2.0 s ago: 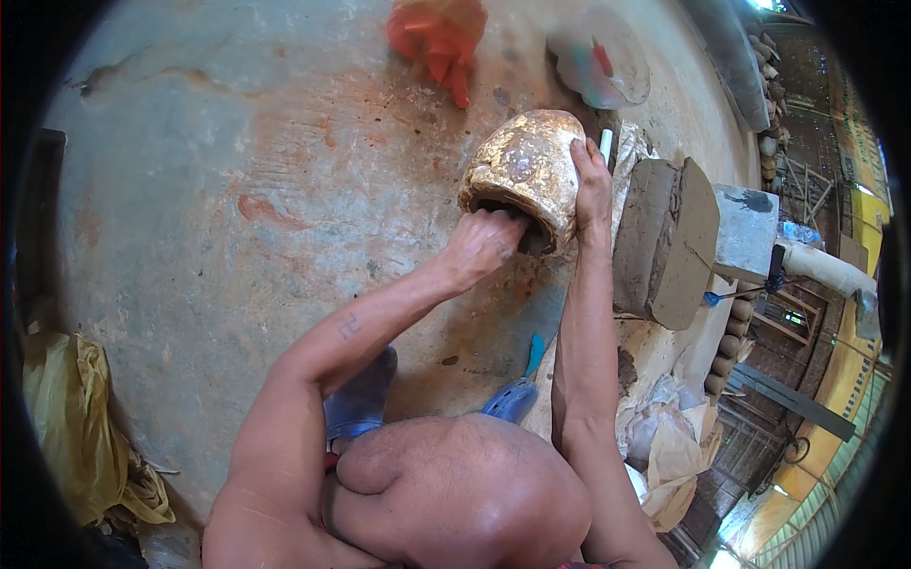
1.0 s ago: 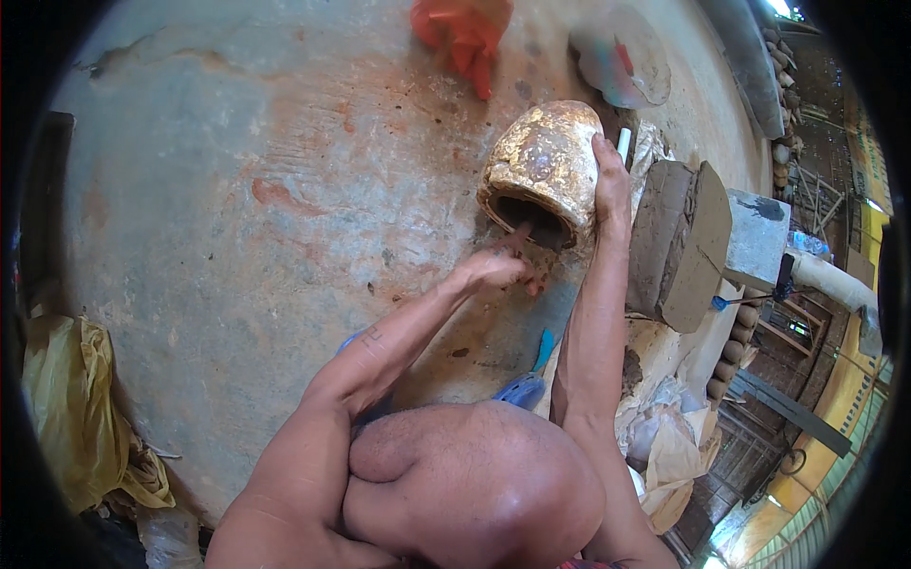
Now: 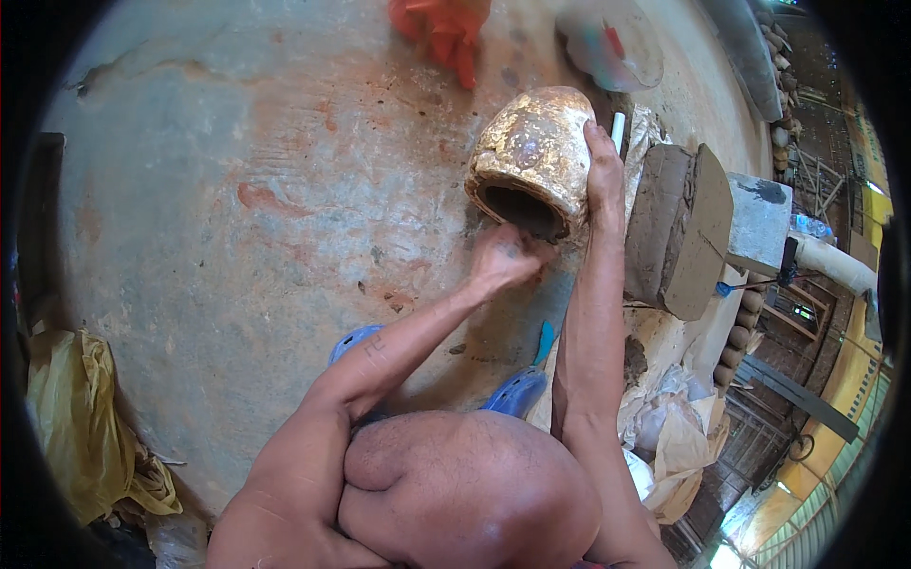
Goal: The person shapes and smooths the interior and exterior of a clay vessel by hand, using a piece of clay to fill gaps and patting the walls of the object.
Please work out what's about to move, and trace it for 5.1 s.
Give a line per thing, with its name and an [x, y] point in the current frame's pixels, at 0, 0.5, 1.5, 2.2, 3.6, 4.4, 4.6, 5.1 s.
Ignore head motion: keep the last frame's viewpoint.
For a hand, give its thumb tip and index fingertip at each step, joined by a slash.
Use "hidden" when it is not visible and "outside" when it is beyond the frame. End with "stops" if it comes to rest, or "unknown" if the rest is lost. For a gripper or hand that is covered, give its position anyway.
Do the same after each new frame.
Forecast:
piece of gray-brown clay: hidden hidden hidden hidden [588, 392] [590, 359] [565, 333] [588, 330]
teal half-moon scraper: [545, 341] [545, 341] [545, 341] [545, 341] [524, 416] stops
left hand: [554, 248]/[537, 241] [560, 247]/[553, 252] [761, 298]/[708, 358] [527, 333]/[542, 309] [498, 399]/[510, 391] [600, 309]/[590, 333] [587, 303]/[583, 322] [596, 276]/[584, 263]
right hand: [591, 121]/[585, 121] [590, 122]/[584, 123] [691, 370]/[710, 350] [598, 362]/[617, 365] [592, 388]/[590, 400] [607, 397]/[610, 355] [640, 384]/[639, 340] [618, 342]/[614, 318]

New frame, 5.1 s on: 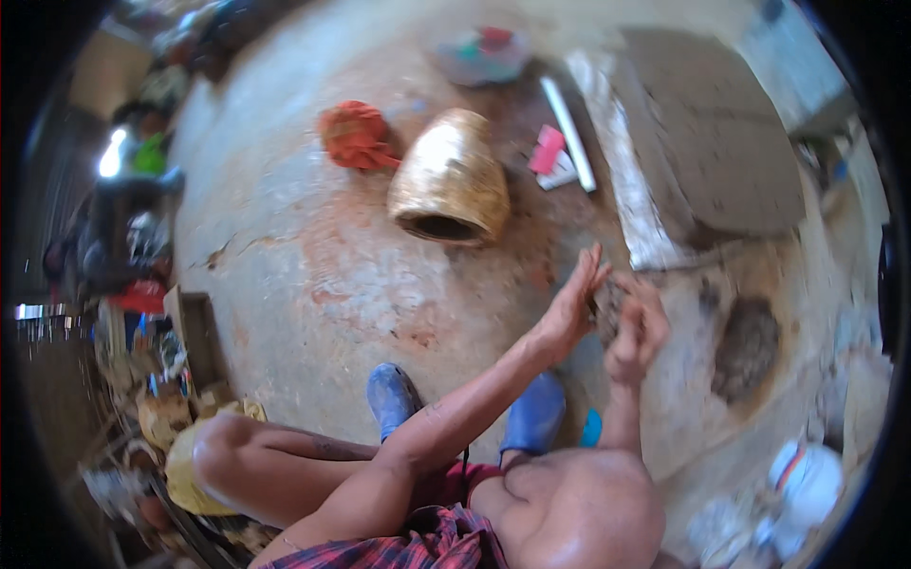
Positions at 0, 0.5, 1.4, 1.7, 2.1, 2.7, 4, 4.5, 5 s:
gold-speckled vessel mold: [448, 182] [448, 182] [448, 182] [448, 182] [448, 182] [483, 175] [471, 182] [477, 179] [454, 176]
piece of gray-brown clay: [609, 309] [563, 307] [599, 275] [538, 301] [531, 275] [594, 302] [611, 292] [592, 304] [592, 304]
left hand: [586, 244]/[602, 240] [546, 225]/[589, 262] [519, 221]/[555, 216] [506, 224]/[558, 229] [508, 221]/[563, 225] [510, 206]/[498, 145] [502, 167]/[471, 133] [504, 175]/[470, 140] [494, 165]/[460, 130]
right hand: [632, 307]/[630, 281] [595, 313]/[591, 262] [611, 253]/[597, 247] [536, 292]/[541, 270] [625, 302]/[614, 201] [577, 294]/[584, 271] [586, 228]/[632, 199] [606, 227]/[645, 206] [570, 223]/[624, 176]

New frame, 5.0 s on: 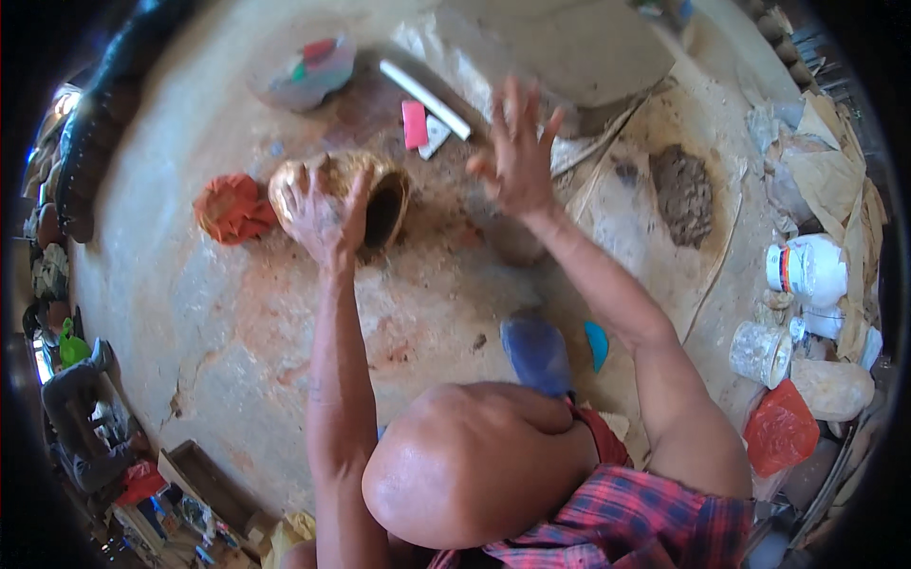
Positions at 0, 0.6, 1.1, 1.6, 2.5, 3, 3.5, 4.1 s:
gold-speckled vessel mold: [344, 201] [360, 201] [354, 203] [343, 204] [350, 202] [372, 194] [365, 198] [361, 202]
piece of gray-brown clay: [515, 233] [532, 232] [541, 228] [541, 228] [541, 228] [541, 228] [541, 228] [544, 240]
left hand: [373, 169]/[327, 158] [375, 173]/[330, 162] [366, 174]/[327, 158] [366, 179]/[331, 163] [380, 184]/[327, 157] [392, 198]/[345, 159] [386, 192]/[340, 155] [383, 199]/[339, 159]
right hand: [468, 178]/[491, 110] [455, 251]/[446, 187] [430, 245]/[420, 170] [456, 227]/[461, 157] [496, 190]/[516, 138] [466, 184]/[489, 137] [456, 219]/[473, 158] [473, 259]/[482, 193]

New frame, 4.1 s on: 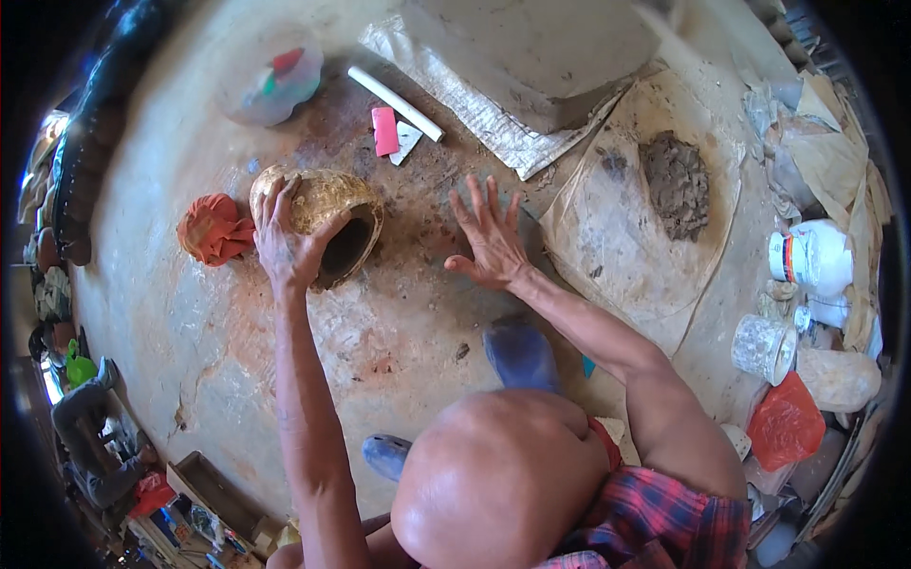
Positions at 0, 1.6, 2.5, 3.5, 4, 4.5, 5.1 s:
piece of gray-brown clay: [498, 253] [481, 266] [353, 255] [327, 232] [326, 238] [324, 248] [319, 250]
left hand: [340, 217]/[295, 181] [442, 261]/[479, 265] [374, 287]/[358, 282] [340, 282]/[284, 256] [333, 277]/[285, 251] [328, 267]/[281, 249] [330, 260]/[298, 232]
right hand: [439, 269]/[443, 200] [494, 236]/[490, 222] [397, 239]/[388, 215] [376, 231]/[360, 181] [370, 227]/[360, 176] [359, 229]/[357, 178] [352, 230]/[324, 187]

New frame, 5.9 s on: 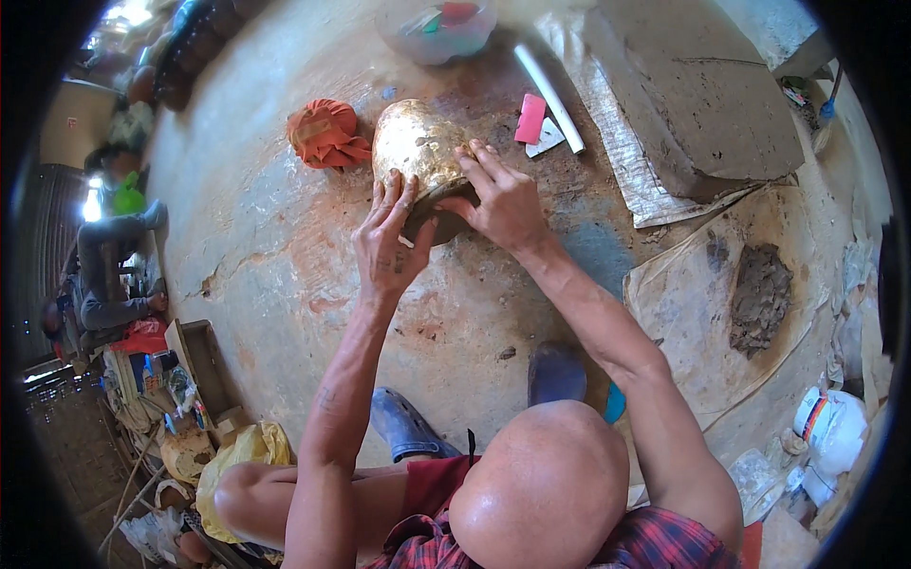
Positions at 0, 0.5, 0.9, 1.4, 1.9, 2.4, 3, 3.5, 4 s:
left hand: [425, 214]/[410, 176] [426, 242]/[377, 188] [425, 239]/[371, 206] [431, 237]/[368, 204] [439, 237]/[369, 204] [451, 237]/[371, 204] [451, 231]/[369, 205] [445, 239]/[367, 195] [433, 229]/[396, 176]
right hand: [442, 205]/[456, 150] [460, 210]/[486, 147] [479, 203]/[496, 163] [479, 209]/[498, 159] [477, 213]/[497, 156] [469, 218]/[497, 155] [458, 226]/[501, 161] [455, 228]/[511, 153] [480, 196]/[493, 145]

